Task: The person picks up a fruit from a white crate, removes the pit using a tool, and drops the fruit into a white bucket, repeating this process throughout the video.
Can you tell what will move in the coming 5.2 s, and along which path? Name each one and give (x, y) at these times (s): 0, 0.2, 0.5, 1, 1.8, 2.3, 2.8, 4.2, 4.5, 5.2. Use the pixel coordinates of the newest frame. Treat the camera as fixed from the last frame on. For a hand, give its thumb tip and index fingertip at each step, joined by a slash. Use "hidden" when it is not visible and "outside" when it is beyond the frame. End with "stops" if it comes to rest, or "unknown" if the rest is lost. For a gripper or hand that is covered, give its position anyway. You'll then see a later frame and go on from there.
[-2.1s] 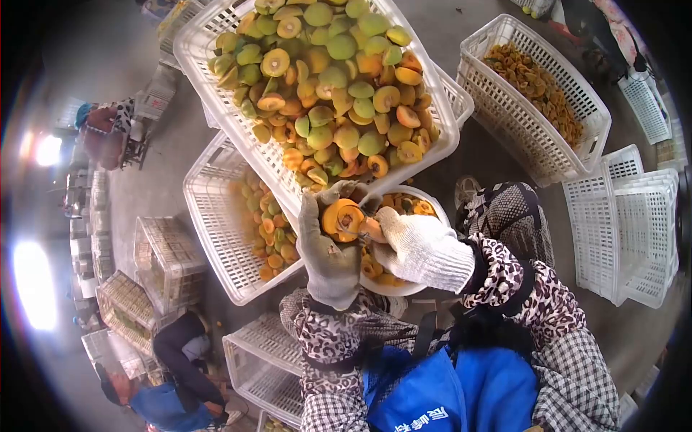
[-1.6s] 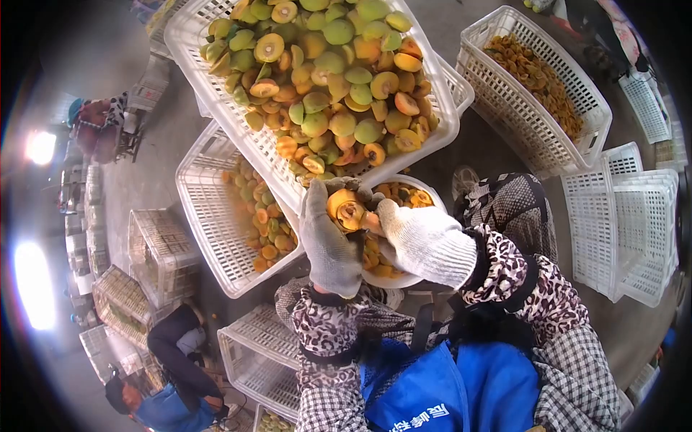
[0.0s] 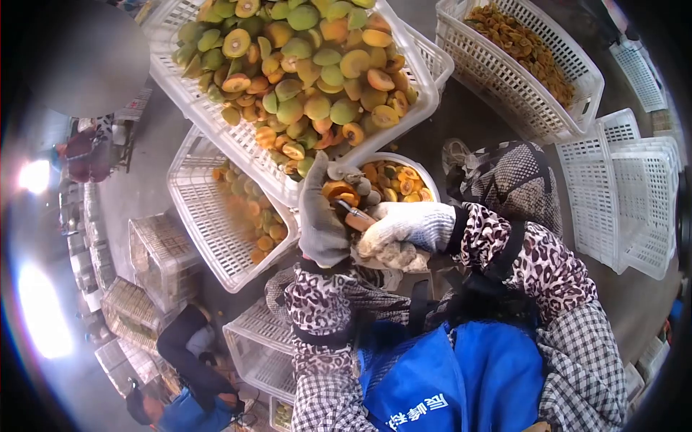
pitting tool with wooden handle: (356, 217) (387, 223) (378, 213) (358, 193) (352, 206) (352, 213) (376, 236) (349, 212) (334, 209) (344, 220)
orange peach half: (339, 197) (285, 210) hidden hidden hidden hidden hidden hidden hidden hidden
yellow peach half: hidden hidden hidden (320, 162) (329, 195) (333, 195) (288, 215) hidden hidden hidden
large yellow-green peach half: hidden hidden hidden hidden hidden hidden hidden (296, 190) (304, 206) (328, 201)
left hand: (317, 156)/(342, 175) (257, 186)/(272, 187) (276, 159)/(276, 142) (309, 163)/(317, 151) (307, 172)/(340, 170) (306, 165)/(337, 178) (260, 189)/(276, 192) (260, 190)/(292, 158) (273, 198)/(291, 178) (309, 177)/(331, 181)
right hand: (368, 247)/(366, 248) (401, 238)/(399, 229) (420, 217)/(421, 208) (369, 213)/(378, 196) (361, 228)/(370, 208) (359, 242)/(368, 246) (399, 250)/(393, 243) (358, 233)/(369, 212) (349, 234)/(361, 206) (357, 257)/(363, 258)

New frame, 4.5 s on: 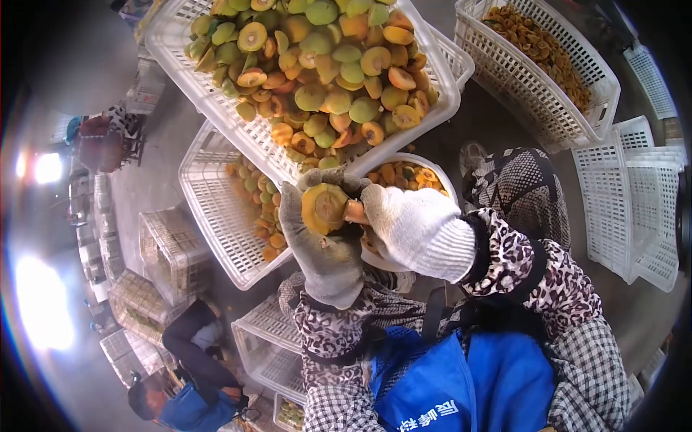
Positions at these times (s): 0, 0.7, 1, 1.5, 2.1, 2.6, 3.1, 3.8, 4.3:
pitting tool with wooden handle: (354, 212) (364, 224) (373, 239) (421, 202) (367, 212) (371, 231) (376, 227) (378, 236) hidden
large yellow-green peach half: (323, 208) (348, 204) (339, 215) hidden hidden hidden hidden hidden hidden
green-yellow peach half: hidden hidden hidden hidden (343, 208) (344, 222) (355, 211) (356, 215) (243, 174)
left hand: (290, 199)/(309, 178) (329, 178)/(351, 183) (312, 187)/(334, 194) (311, 103)/(306, 80) (330, 204)/(340, 177) (374, 224)/(349, 193) (354, 194)/(358, 184) (350, 193)/(367, 195) (266, 168)/(239, 171)
right hand: (368, 238)/(381, 209) (377, 263)/(382, 263) (390, 272)/(388, 269) (433, 214)/(442, 202) (382, 235)/(395, 213) (389, 255)/(391, 247) (386, 251)/(392, 248) (390, 269)/(399, 274) (417, 242)/(409, 222)

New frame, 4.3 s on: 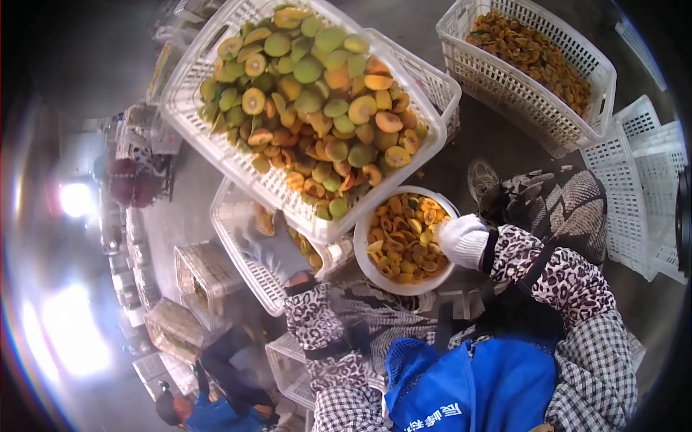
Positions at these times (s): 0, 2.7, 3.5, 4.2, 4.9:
pitting tool with wooden handle: hidden hidden (366, 245) (346, 253) (359, 256)
large yellow peach half: hidden hidden (320, 237) (317, 255) (325, 253)
left hand: (282, 215)/(260, 218) (272, 227)/(269, 225) (298, 224)/(325, 205) (322, 244)/(310, 226) (329, 244)/(322, 224)
right hand: (421, 268)/(414, 250) (432, 247)/(427, 233) (377, 277)/(382, 258) (364, 265)/(365, 249) (371, 268)/(377, 248)

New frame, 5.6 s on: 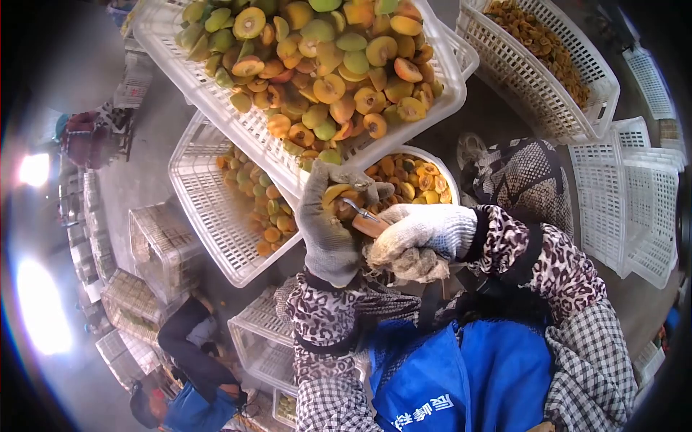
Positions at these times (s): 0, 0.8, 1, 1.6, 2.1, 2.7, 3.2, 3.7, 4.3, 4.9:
pitting tool with wooden handle: (364, 220) (417, 174) (429, 163) (370, 210) (370, 223) (379, 227) (416, 222) (424, 175) (365, 219) (370, 221)
small orange peach half: (375, 125) (375, 125) (371, 119) (339, 207) (345, 210) (355, 209) hidden hidden hidden hidden
yellow-orange peach half: (329, 89) (329, 89) (329, 89) (329, 89) (329, 89) (329, 89) (329, 89) (337, 102) (329, 228) (349, 213)
left hand: (314, 167)/(346, 180) (368, 125)/(376, 110) (372, 122)/(364, 108) (331, 187)/(340, 173) (309, 175)/(351, 184) (331, 165)/(357, 186) (231, 154)/(220, 159) (335, 107)/(329, 101) (305, 209)/(317, 183) (344, 201)/(356, 180)
right hand: (379, 258)/(378, 256) (462, 213)/(461, 200) (446, 181)/(447, 163) (381, 234)/(391, 213) (382, 246)/(388, 239) (394, 259)/(397, 258) (431, 241)/(429, 227) (428, 195)/(437, 178) (373, 241)/(382, 221) (377, 250)/(379, 243)

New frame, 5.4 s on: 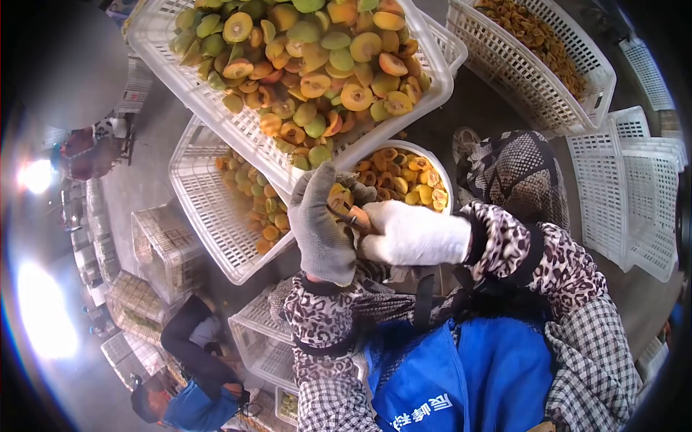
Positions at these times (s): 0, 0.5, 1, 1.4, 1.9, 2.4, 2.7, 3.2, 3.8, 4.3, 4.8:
pitting tool with wooden handle: (356, 218) (343, 227) (354, 213) (363, 204) (372, 192) (352, 225) (357, 225) (360, 234) (379, 193) (394, 161) (362, 206)
yellow-orange peach half: (338, 201) (317, 213) hidden hidden hidden hidden hidden hidden hidden hidden hidden
yellow peach half: (398, 103) (398, 103) (398, 103) (396, 105) (340, 183) (322, 216) (326, 213) (332, 212) hidden hidden hidden
yellow-orange peach half: (356, 97) (356, 97) (356, 97) (356, 97) (356, 97) (356, 97) (356, 97) (356, 97) (357, 118) (359, 146) (328, 211)
left hand: (323, 167)/(340, 174) (307, 176)/(328, 182) (228, 166)/(239, 161) (392, 107)/(382, 95) (306, 161)/(345, 146) (304, 188)/(313, 177) (288, 181)/(327, 188) (294, 175)/(317, 196) (355, 100)/(342, 83) (356, 132)/(349, 120) (323, 191)/(327, 174)
right hand: (364, 245)/(364, 240) (347, 246)/(358, 257) (403, 227)/(406, 214) (437, 192)/(443, 181) (381, 211)/(397, 194) (361, 252)/(369, 243) (371, 260)/(371, 258) (379, 266)/(371, 262) (447, 207)/(447, 197) (405, 183)/(415, 169) (372, 225)/(381, 209)

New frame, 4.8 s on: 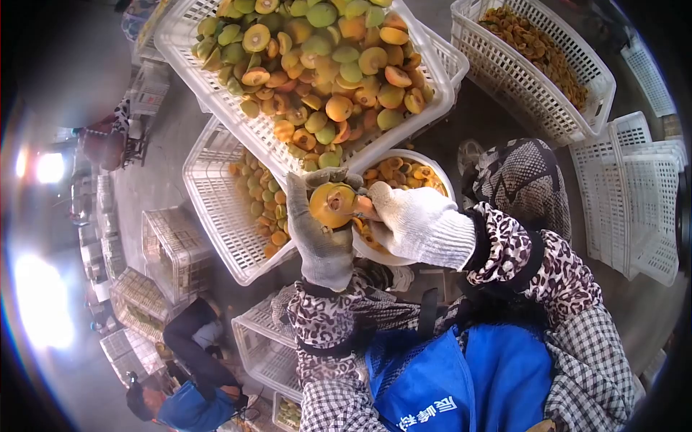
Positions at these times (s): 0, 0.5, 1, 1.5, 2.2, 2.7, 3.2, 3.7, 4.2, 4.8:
pitting tool with wooden handle: (364, 205) (363, 217) (369, 213) (380, 208) (391, 184) (400, 167) (343, 209) (342, 224) (349, 233) (409, 197)
yellow-orange peach half: (332, 204) (339, 208) (351, 203) (371, 190) hidden hidden hidden hidden hidden hidden
pale orange peach half: hidden hidden hidden hidden hidden (312, 127) (317, 209) (331, 207) (332, 203) hidden
left hand: (328, 186)/(333, 171) (312, 184)/(336, 182) (316, 178)/(350, 177) (352, 159)/(369, 171) (281, 144)/(272, 141) (319, 121)/(320, 106) (297, 188)/(320, 182) (306, 178)/(327, 182) (305, 177)/(326, 179) (342, 126)/(334, 122)
right hand: (373, 223)/(382, 209) (369, 233)/(376, 221) (377, 233)/(382, 217) (386, 232)/(390, 227) (428, 214)/(427, 206) (400, 190)/(402, 173) (355, 221)/(363, 209) (350, 253)/(357, 256) (364, 263)/(365, 261) (422, 211)/(426, 192)

